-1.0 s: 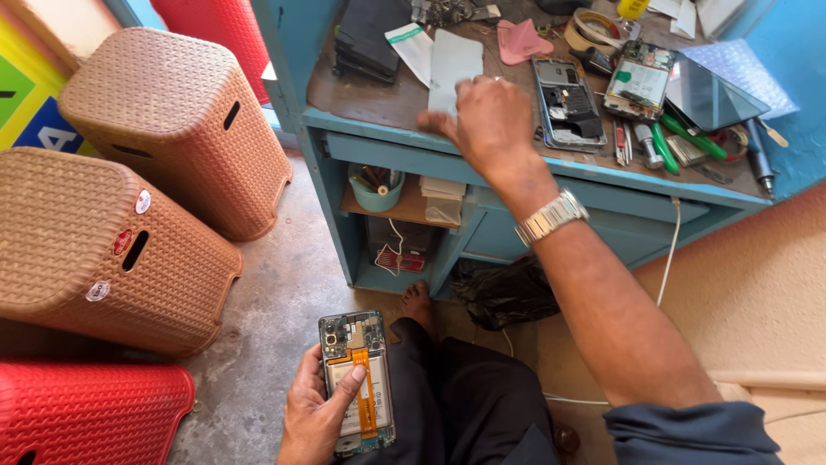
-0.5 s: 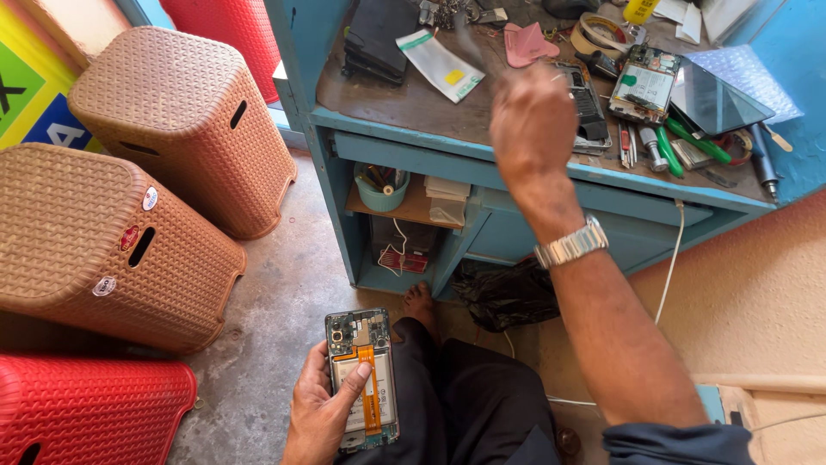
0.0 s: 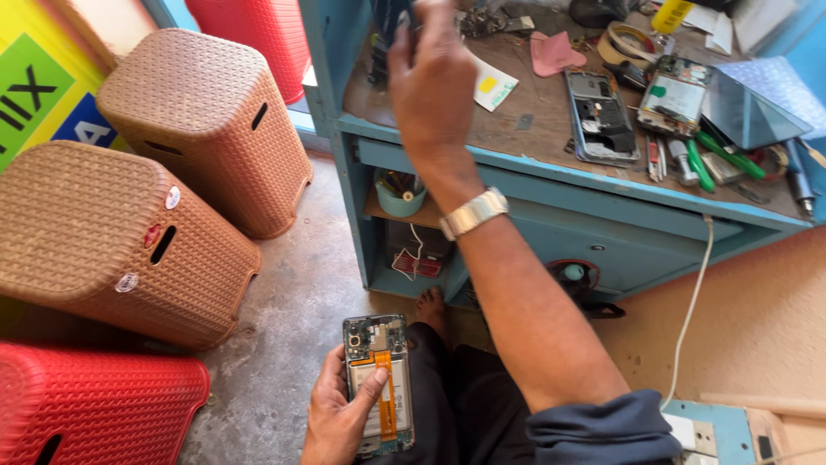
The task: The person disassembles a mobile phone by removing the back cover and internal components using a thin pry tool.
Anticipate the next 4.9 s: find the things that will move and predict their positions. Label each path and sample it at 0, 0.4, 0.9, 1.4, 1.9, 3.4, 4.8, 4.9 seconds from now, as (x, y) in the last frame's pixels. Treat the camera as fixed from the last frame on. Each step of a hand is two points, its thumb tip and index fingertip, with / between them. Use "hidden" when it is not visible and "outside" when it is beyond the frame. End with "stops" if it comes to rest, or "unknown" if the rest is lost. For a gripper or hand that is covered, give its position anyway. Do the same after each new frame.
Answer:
light grey phone panel: (391, 21) (339, 67) stops
white packet with green and yellow labels: (488, 81) (488, 81) (463, 69) (382, 21) (352, 37) (362, 39) hidden hidden
black phone screen panel: (385, 49) (385, 49) (385, 49) (385, 49) (385, 49) (381, 26) (343, 44) (343, 44)
right hand: (400, 30)/(416, 14) (359, 84)/(372, 63) (492, 92)/(503, 91) (397, 15)/(402, 21) (360, 70)/(360, 6) (371, 64)/(424, 38) (371, 76)/(370, 14) (358, 70)/(366, 17)

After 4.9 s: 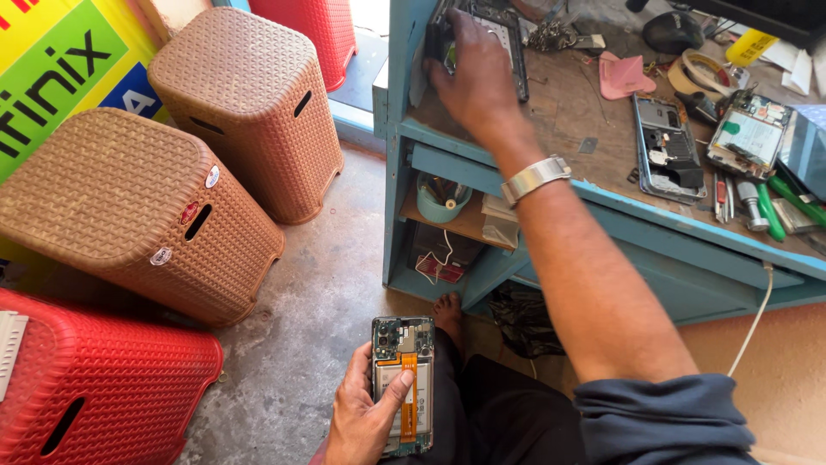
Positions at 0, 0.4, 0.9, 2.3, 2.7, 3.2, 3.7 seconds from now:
black phone frame with white dotted sheet: (499, 46) (498, 36) (502, 37) (593, 126) stops
hollow black phone midframe: hidden hidden hidden (615, 89) (634, 97) (622, 123) (612, 131)
right hand: (434, 66)/(453, 11) (438, 80)/(457, 31) (502, 77)/(511, 72) (637, 130)/(648, 133) (623, 147)/(638, 149) (599, 170)/(611, 170) (592, 205)/(594, 197)

